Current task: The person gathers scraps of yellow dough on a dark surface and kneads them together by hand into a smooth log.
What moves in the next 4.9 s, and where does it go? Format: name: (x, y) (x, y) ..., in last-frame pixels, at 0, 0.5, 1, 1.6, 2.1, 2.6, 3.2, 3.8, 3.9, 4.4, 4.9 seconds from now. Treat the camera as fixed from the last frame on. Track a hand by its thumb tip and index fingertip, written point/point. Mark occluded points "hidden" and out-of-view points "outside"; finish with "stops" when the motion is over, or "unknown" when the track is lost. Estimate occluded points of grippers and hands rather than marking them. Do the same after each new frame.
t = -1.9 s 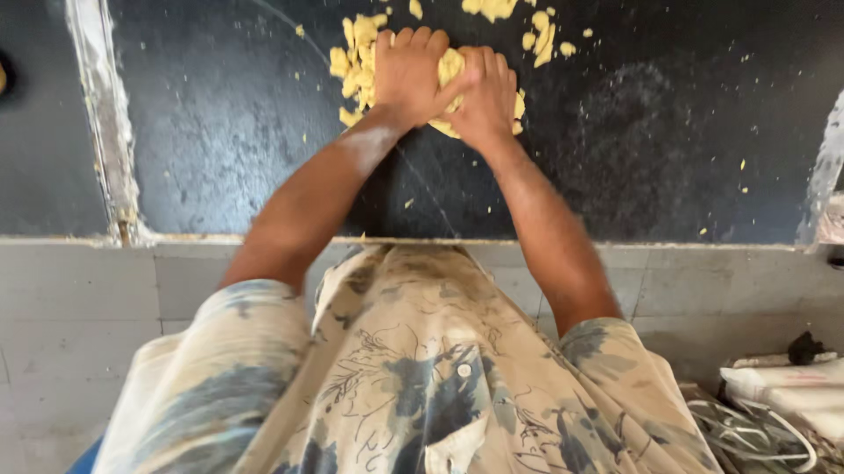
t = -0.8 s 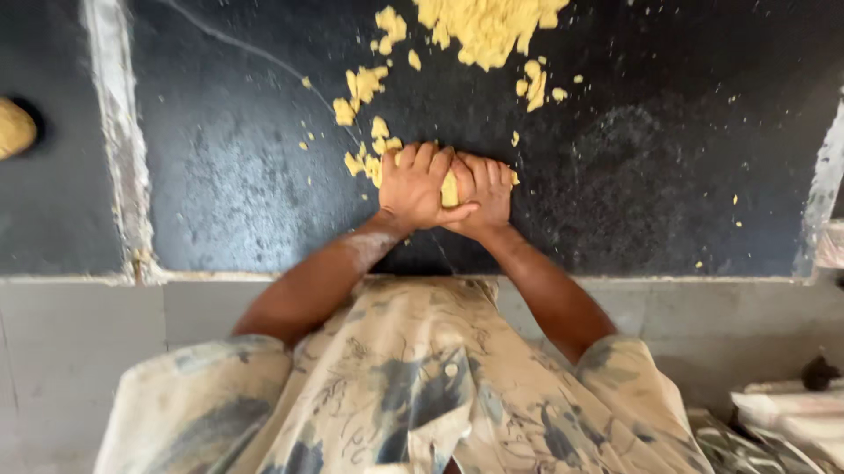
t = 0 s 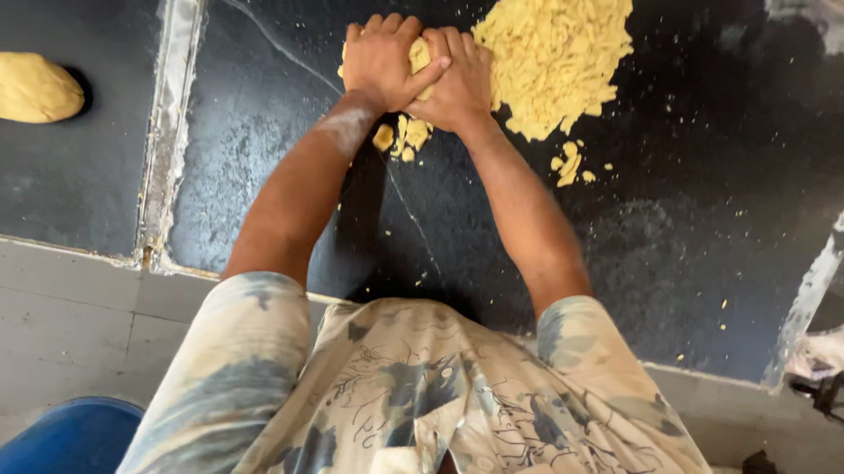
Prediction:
large yellow dough piece: (418, 61) (392, 191) (404, 184) (405, 213) (405, 150) (415, 170) (404, 232) (469, 124) (485, 89) (488, 57) (475, 131)
left hand: (451, 69)/(417, 42) (412, 240)/(388, 171) (328, 157)/(337, 137) (435, 242)/(406, 181) (430, 173)/(402, 122) (378, 138)/(385, 136) (433, 248)/(408, 199) (510, 148)/(479, 104) (520, 106)/(490, 61) (518, 66)/(489, 28) (434, 177)/(433, 137)
right hand: (397, 97)/(423, 34) (384, 228)/(397, 179) (477, 149)/(464, 138) (394, 226)/(412, 188) (398, 161)/(411, 124) (454, 140)/(438, 127) (398, 234)/(410, 205) (455, 151)/(485, 109) (464, 114)/(499, 71) (465, 86)/(500, 33) (496, 187)/(499, 181)

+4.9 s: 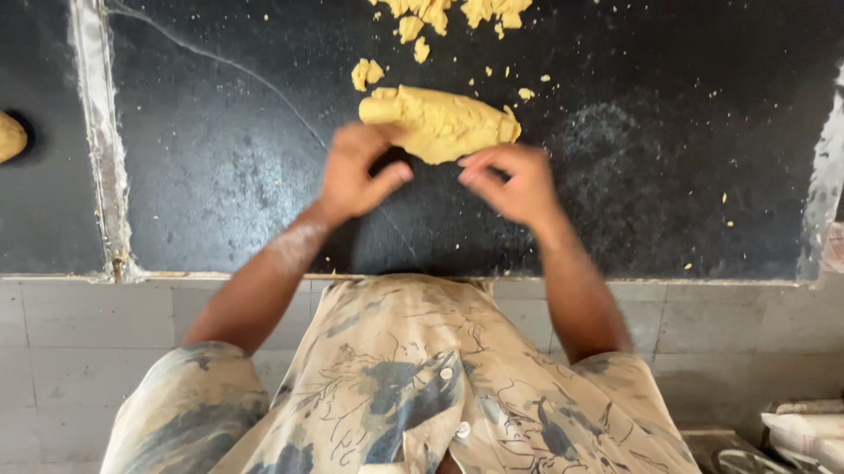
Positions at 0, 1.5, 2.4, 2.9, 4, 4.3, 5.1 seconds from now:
large yellow dough piece: (439, 122) (437, 164) (430, 190) (460, 133) (435, 202) (436, 176) (439, 194)
left hand: (405, 176)/(399, 136) (456, 220)/(438, 150) (463, 230)/(442, 164) (501, 132)/(464, 108) (464, 249)/(441, 180) (474, 180)/(441, 147) (473, 193)/(442, 167)
right hand: (473, 175)/(475, 168) (428, 204)/(444, 161) (424, 201)/(448, 168) (454, 128)/(476, 106) (424, 209)/(445, 179) (427, 184)/(446, 153) (427, 204)/(446, 178)

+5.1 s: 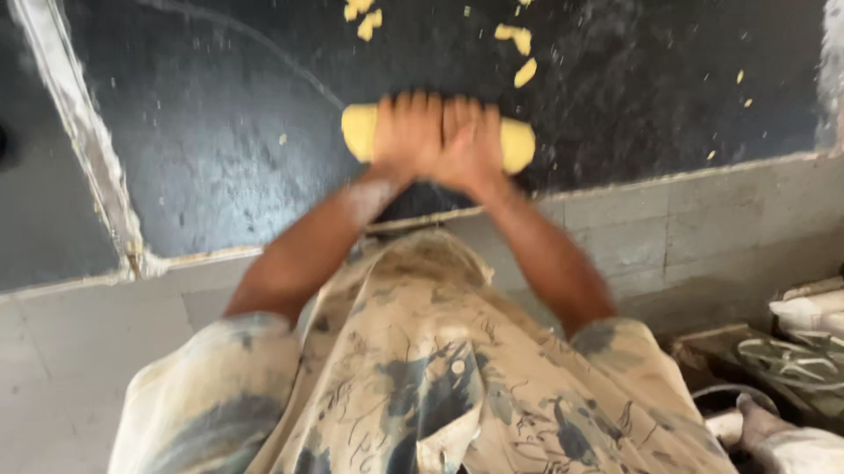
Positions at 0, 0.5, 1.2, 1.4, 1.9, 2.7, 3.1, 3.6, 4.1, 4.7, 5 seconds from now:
large yellow dough piece: (438, 137) (430, 148) (430, 119) (443, 166) (450, 117) (447, 170) (444, 120) (461, 204) (476, 236) (433, 269) (220, 244)
left hand: (473, 131)/(438, 108) (457, 154)/(430, 111) (460, 125)/(432, 82) (461, 230)/(441, 166) (448, 95)/(415, 40) (474, 228)/(460, 158) (485, 77)/(452, 19) (484, 252)/(471, 187) (431, 249)/(420, 189) (401, 276)/(379, 231) (237, 270)/(121, 252)
right hand: (425, 150)/(444, 119) (426, 143)/(435, 104) (418, 122)/(433, 88) (423, 206)/(440, 161) (403, 122)/(429, 48) (449, 196)/(473, 152) (463, 63)/(483, 21) (473, 231)/(486, 185) (500, 235)/(518, 194) (491, 241)/(478, 198) (365, 173)/(355, 105)

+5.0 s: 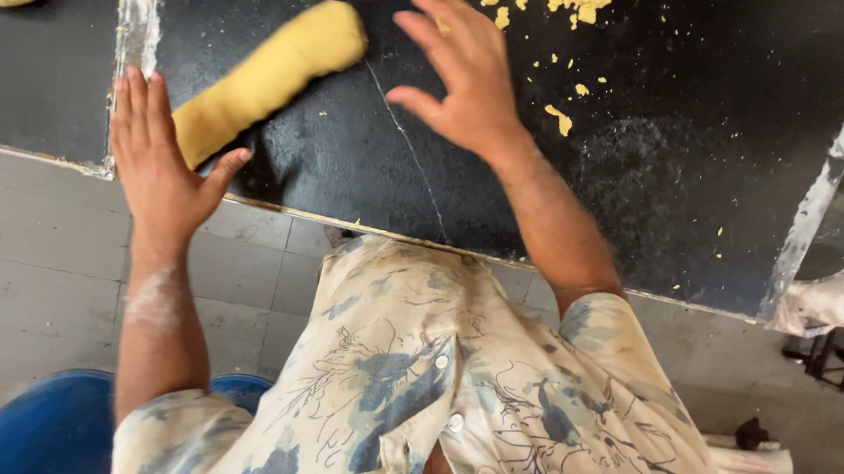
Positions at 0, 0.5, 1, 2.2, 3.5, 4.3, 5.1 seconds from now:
large yellow dough piece: (257, 82) (239, 42) stops
smaller batch of yellow dough scraps: (574, 8) (574, 8) outside (456, 72) (457, 63) (462, 79) (459, 81)
left hand: (247, 152)/(153, 79) (442, 4)/outside outside (485, 110)/(457, 21) (485, 7)/(467, 17) (491, 70)/(460, 52) (451, 65)/(449, 29)
right hand: (398, 95)/(413, 18) (560, 41)/(595, 32) outside (432, 129)/(475, 34) (469, 27)/(479, 18) (465, 106)/(479, 62) (500, 75)/(499, 52)

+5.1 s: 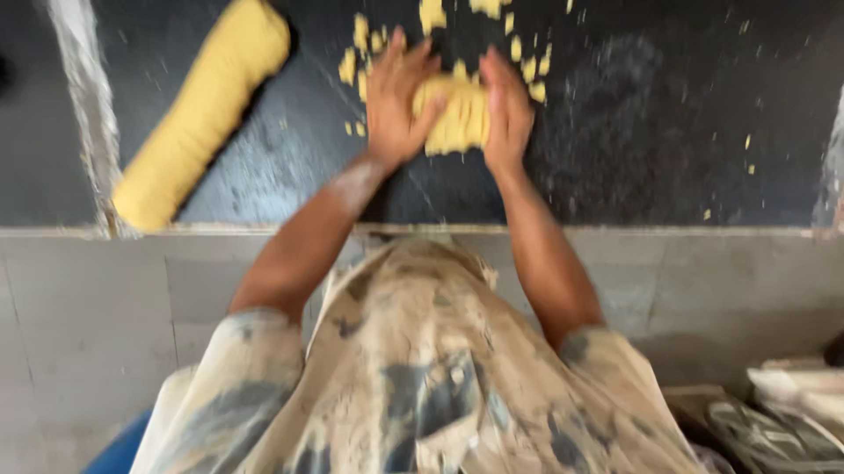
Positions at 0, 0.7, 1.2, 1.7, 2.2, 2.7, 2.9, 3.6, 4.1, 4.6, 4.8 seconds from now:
smaller batch of yellow dough scraps: (451, 113) (450, 113) (435, 94) (434, 175) (450, 182) (441, 155) (492, 149) outside (523, 38) (487, 126) (482, 120)
left hand: (439, 92)/(431, 54) (483, 120)/(446, 91) (458, 80)/(420, 64) (438, 260)/(414, 200) (451, 191)/(438, 141) (473, 150)/(441, 126) (521, 155)/(495, 119) outside (544, 36)/outside (453, 147)/(452, 135) (452, 97)/(450, 83)
right hand: (492, 93)/(487, 68) (424, 153)/(458, 91) (418, 132)/(431, 62) (476, 220)/(473, 196) (443, 205)/(454, 153) (431, 184)/(450, 122) (471, 172)/(500, 118) (511, 6)/outside (505, 68)/(530, 6) (545, 150)/(547, 142) (543, 104)/(537, 81)

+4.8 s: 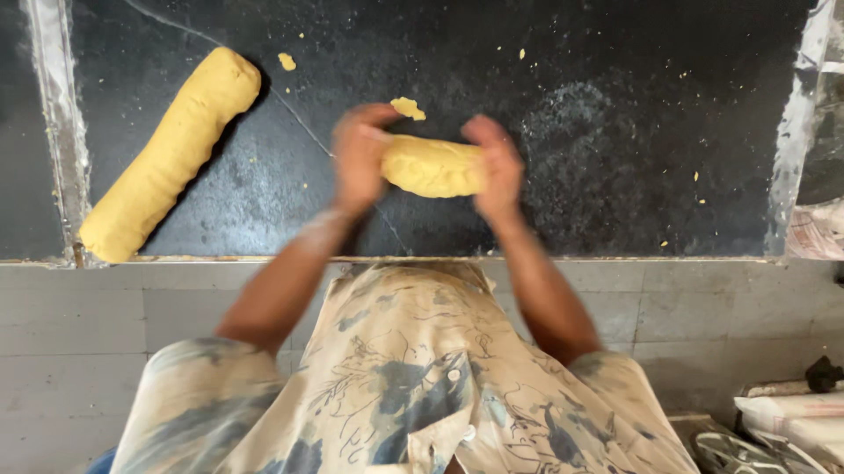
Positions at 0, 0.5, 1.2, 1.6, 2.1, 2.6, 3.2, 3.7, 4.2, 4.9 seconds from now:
smaller batch of yellow dough scraps: (434, 167) (432, 173) (399, 42) (409, 106) (404, 131) (403, 160) (497, 24) outside outside (500, 116)
left hand: (403, 146)/(402, 133) (459, 185)/(433, 148) (419, 26)/(388, 21) (430, 132)/(397, 79) (370, 116)/(364, 91) (440, 194)/(415, 126) (534, 28)/outside outside unknown
right hand: (491, 153)/(485, 131) (413, 201)/(439, 147) (388, 78)/(398, 8) (415, 142)/(411, 89) (460, 104)/(441, 77) (408, 175)/(417, 136) (483, 50)/outside outside outside (505, 169)/(516, 126)

